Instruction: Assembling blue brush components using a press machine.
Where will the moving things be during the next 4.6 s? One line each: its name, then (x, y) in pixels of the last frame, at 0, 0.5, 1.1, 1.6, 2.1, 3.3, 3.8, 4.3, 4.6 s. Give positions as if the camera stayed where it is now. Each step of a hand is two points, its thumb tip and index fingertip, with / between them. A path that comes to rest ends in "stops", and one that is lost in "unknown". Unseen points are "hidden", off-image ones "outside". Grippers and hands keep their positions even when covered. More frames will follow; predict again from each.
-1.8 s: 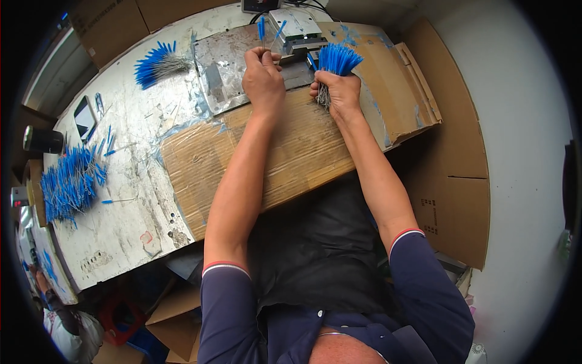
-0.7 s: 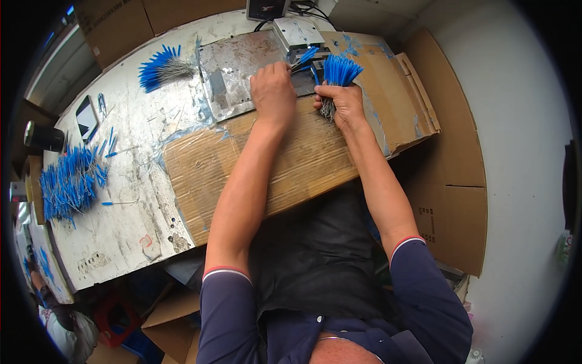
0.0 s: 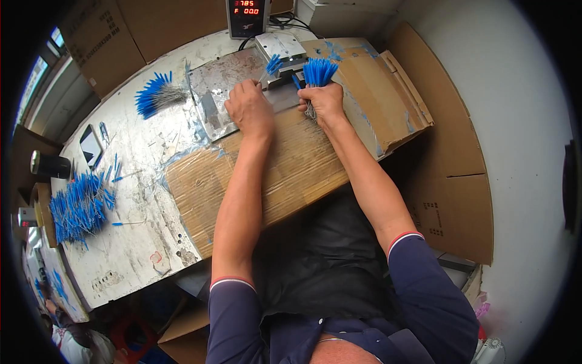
large bundle of blue brushes: (317, 81) (317, 79) (317, 88) (306, 91) (320, 88) (322, 90) (315, 81) (320, 82) (323, 85)
small bunch of blue brushes: (270, 70) (281, 70) (285, 77) (287, 66) (270, 61) (285, 76) (271, 68) (274, 67) (280, 70)
left hand: (261, 85)/(258, 84) (269, 84)/(265, 84) (273, 87)/(270, 86) (276, 81)/(272, 81) (267, 79)/(265, 79) (275, 87)/(274, 84) (262, 88)/(261, 87) (264, 82)/(262, 82) (271, 84)/(268, 84)
right hand: (300, 91)/(303, 92) (301, 88)/(303, 89) (302, 98)/(306, 98) (294, 102)/(297, 101) (301, 97)/(304, 98) (303, 100)/(308, 99) (297, 92)/(302, 94) (300, 85)/(302, 88) (305, 89)/(306, 89)

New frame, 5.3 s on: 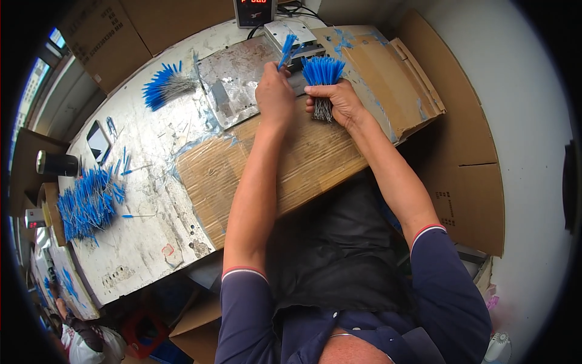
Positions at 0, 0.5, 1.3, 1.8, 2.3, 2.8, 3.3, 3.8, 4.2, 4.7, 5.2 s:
small bunch of blue brushes: (286, 51) (290, 50) (282, 50) (259, 55) (261, 55) (292, 55) (296, 58) (272, 49) (282, 53) (276, 53) (265, 55)
left hand: (284, 69)/(283, 70) (292, 67)/(288, 65) (283, 66)/(280, 62) (269, 67)/(269, 67) (266, 67)/(264, 68) (288, 70)/(284, 68) (293, 70)/(289, 71) (280, 64)/(285, 62) (284, 63)/(290, 65) (280, 66)/(282, 69) (276, 64)/(281, 66)
right hand: (309, 88)/(310, 84) (310, 89)/(310, 84) (313, 88)/(315, 85) (316, 86)/(320, 85) (315, 80)/(316, 81) (306, 76)/(309, 74) (298, 83)/(305, 78) (297, 92)/(297, 82) (297, 94)/(298, 93) (301, 98)/(300, 97) (313, 95)/(313, 95)

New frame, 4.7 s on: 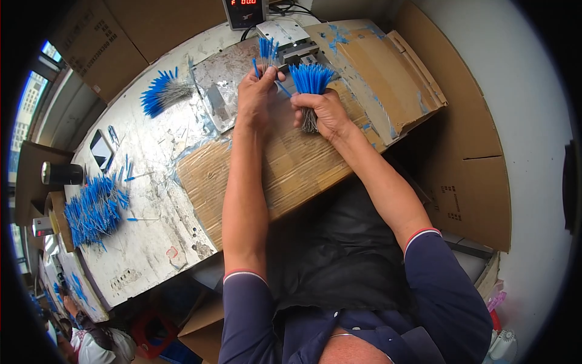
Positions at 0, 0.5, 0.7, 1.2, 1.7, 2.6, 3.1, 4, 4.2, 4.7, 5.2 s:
large bundle of blue brushes: (311, 87) (322, 85) (321, 85) (318, 87) (315, 85) (319, 86) (321, 85) (325, 70) (323, 65) (324, 66) (318, 74)
small bunch of blue brushes: (268, 55) (257, 57) (266, 57) (269, 57) (267, 59) (262, 58) (275, 61) (229, 69) (230, 68) (220, 70) (237, 61)
left hand: (273, 67)/(275, 70) (268, 66)/(274, 67) (274, 66)/(281, 65) (276, 68)/(283, 70) (274, 72)/(279, 74) (273, 69)/(280, 70) (284, 72)/(291, 70) (247, 70)/(252, 70) (246, 71)/(252, 70) (231, 72)/(239, 72) (248, 68)/(253, 73)
right hand: (295, 98)/(295, 97) (308, 94)/(308, 94) (310, 93)/(309, 94) (307, 97)/(306, 98) (305, 98)/(305, 99) (308, 96)/(307, 97) (306, 94)/(305, 95) (307, 79)/(311, 82) (305, 75)/(309, 76) (305, 69)/(308, 71) (296, 75)/(300, 76)

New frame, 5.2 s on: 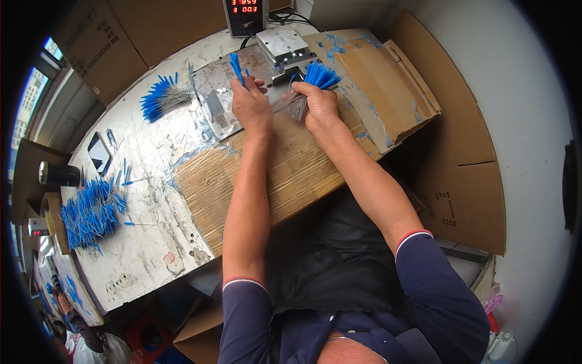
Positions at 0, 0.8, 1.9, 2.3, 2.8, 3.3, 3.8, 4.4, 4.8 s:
large bundle of blue brushes: (316, 83) (324, 90) (325, 83) (329, 82) (332, 82) (326, 83) (314, 101) (337, 100) (318, 96)
small bunch of blue brushes: (236, 68) (270, 69) (288, 81) (294, 78) (295, 80) (294, 83) (275, 83) (262, 75) (276, 76)
left hand: (247, 76)/(252, 81) (281, 79)/(286, 84) (294, 96)/(297, 98) (302, 89)/(303, 97) (303, 93)/(302, 93) (299, 94)/(301, 93) (289, 93)/(288, 92) (281, 83)/(280, 84) (291, 87)/(290, 86)
right hand: (294, 84)/(298, 85) (303, 90)/(302, 89) (309, 87)/(309, 88) (313, 85)/(313, 84) (318, 83)/(313, 84) (310, 89)/(308, 89) (303, 108)/(301, 108) (318, 103)/(319, 101) (304, 109)/(305, 99)

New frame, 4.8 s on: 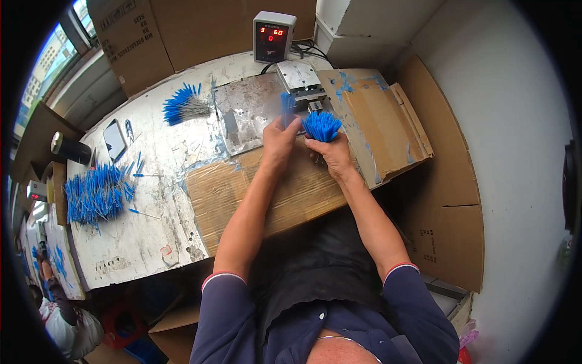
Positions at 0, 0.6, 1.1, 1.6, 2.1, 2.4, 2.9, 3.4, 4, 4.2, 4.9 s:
large bundle of blue brushes: (321, 131) (330, 114) (329, 113) (333, 118) (329, 121) (320, 125) (328, 122) (331, 117) stops
small bunch of blue brushes: (287, 106) (261, 102) (260, 103) (290, 100) (297, 102) (280, 96) (264, 96) (261, 98) (273, 97) (290, 99) (294, 101)
left hand: (299, 119)/(299, 118) (269, 109)/(273, 111) (266, 111)/(269, 113) (286, 111)/(282, 114) (289, 115)/(286, 117) (284, 110)/(284, 111) (276, 106)/(278, 106) (272, 106)/(275, 108) (273, 107)/(273, 106) (284, 111)/(283, 112) (287, 115)/(284, 114)
right hand: (307, 140)/(309, 131) (314, 124)/(319, 122) (313, 120)/(319, 121) (318, 122)/(322, 120) (315, 128)/(319, 127) (307, 134)/(311, 129) (313, 126)/(316, 125) stops

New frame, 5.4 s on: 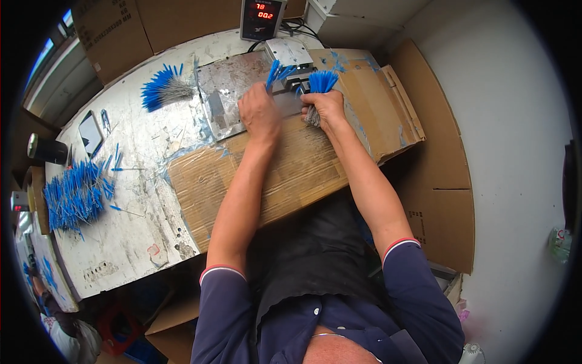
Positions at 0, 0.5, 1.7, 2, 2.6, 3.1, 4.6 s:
large bundle of blue brushes: (320, 90) (326, 96) (315, 102) (329, 101) (324, 98) (327, 97) (321, 93)
small bunch of blue brushes: (275, 75) (287, 80) (290, 79) (255, 74) (259, 76) (255, 78) (277, 76)
left hand: (270, 88)/(267, 87) (278, 93)/(274, 92) (293, 94)/(289, 90) (268, 86)/(265, 87) (271, 89)/(270, 85) (261, 87)/(260, 84) (274, 90)/(273, 85)
right hand: (304, 98)/(307, 101) (311, 100)/(312, 98) (299, 111)/(301, 104) (308, 105)/(312, 104) (306, 106)/(310, 104) (309, 101)/(312, 104) (304, 100)/(306, 102)

